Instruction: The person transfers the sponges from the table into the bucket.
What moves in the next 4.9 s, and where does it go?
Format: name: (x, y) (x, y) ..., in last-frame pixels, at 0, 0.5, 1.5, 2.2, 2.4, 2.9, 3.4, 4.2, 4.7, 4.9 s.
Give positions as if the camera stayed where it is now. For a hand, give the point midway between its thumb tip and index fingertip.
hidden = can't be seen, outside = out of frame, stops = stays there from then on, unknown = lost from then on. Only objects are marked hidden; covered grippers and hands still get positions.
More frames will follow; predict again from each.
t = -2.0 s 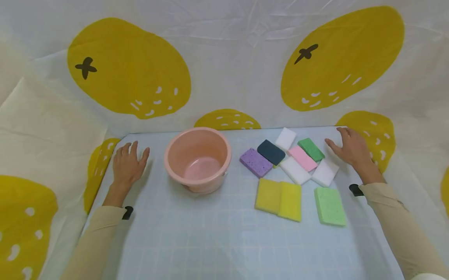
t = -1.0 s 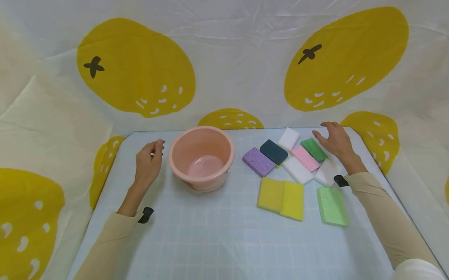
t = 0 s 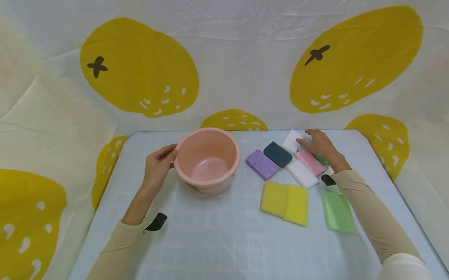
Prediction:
white rectangular sponge: (293, 142) (292, 141) (290, 132) (280, 124) (274, 121) (256, 122) (233, 130) (207, 155) (202, 164) (202, 167)
right hand: (303, 137) (298, 142) (302, 124) (292, 116) (287, 113) (268, 112) (243, 118) (212, 142) (202, 150) (200, 155)

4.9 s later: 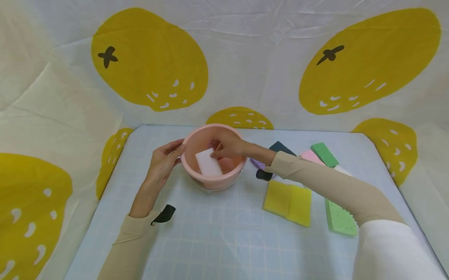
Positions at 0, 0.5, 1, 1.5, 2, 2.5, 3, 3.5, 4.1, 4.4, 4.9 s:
dark green and yellow scouring sponge: (281, 149) (281, 149) (281, 149) (281, 149) (281, 149) (281, 149) (281, 149) (281, 149) (281, 149) (281, 149) (292, 153)
right hand: (207, 151) (208, 159) (209, 163) (204, 147) (215, 140) (231, 134) (248, 133) (263, 138) (280, 141) (285, 144) (287, 149)

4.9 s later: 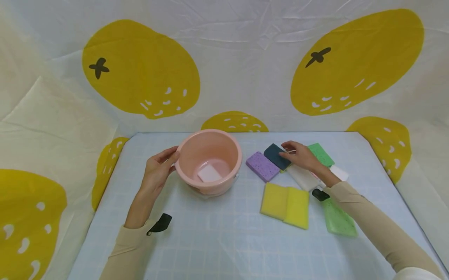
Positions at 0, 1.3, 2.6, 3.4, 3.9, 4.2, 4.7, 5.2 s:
dark green and yellow scouring sponge: (278, 156) (281, 153) (270, 134) (246, 128) (230, 133) (221, 139) (211, 151) (205, 161)
right hand: (282, 151) (287, 149) (281, 130) (257, 122) (238, 127) (228, 133) (216, 145) (208, 155)

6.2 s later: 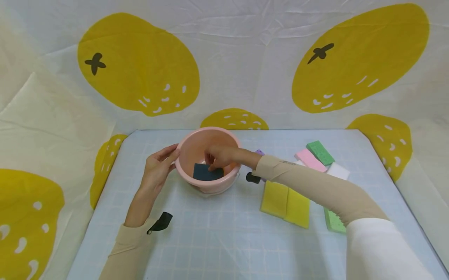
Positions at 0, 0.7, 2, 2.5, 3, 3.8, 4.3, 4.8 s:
purple sponge: (260, 152) (260, 152) (260, 152) (260, 152) (260, 152) (260, 152) (260, 152) (267, 165)
right hand: (206, 168) (207, 167) (220, 141) (234, 134) (249, 134) (262, 145) (265, 155) (267, 162)

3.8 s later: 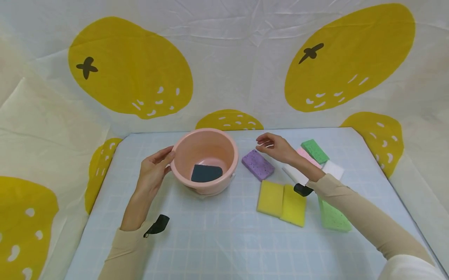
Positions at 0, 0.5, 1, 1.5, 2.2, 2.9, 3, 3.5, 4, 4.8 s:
purple sponge: (258, 165) (258, 165) (258, 165) (257, 165) (258, 158) (261, 147) (261, 145) (258, 137) (246, 131) (219, 137)
right hand: (257, 145) (260, 155) (262, 161) (261, 161) (264, 154) (268, 143) (268, 141) (265, 132) (254, 125) (224, 131)

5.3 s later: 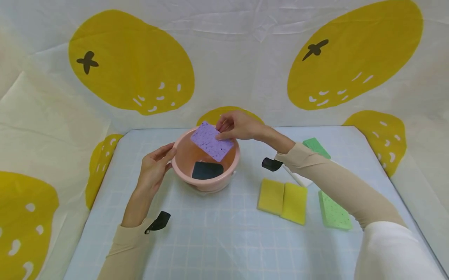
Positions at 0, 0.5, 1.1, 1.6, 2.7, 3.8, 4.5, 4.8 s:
purple sponge: (212, 142) (209, 147) (208, 150) (206, 153) (213, 156) stops
right hand: (216, 135) (211, 140) (204, 142) (205, 145) (207, 147) (231, 138) (249, 142) (254, 148)

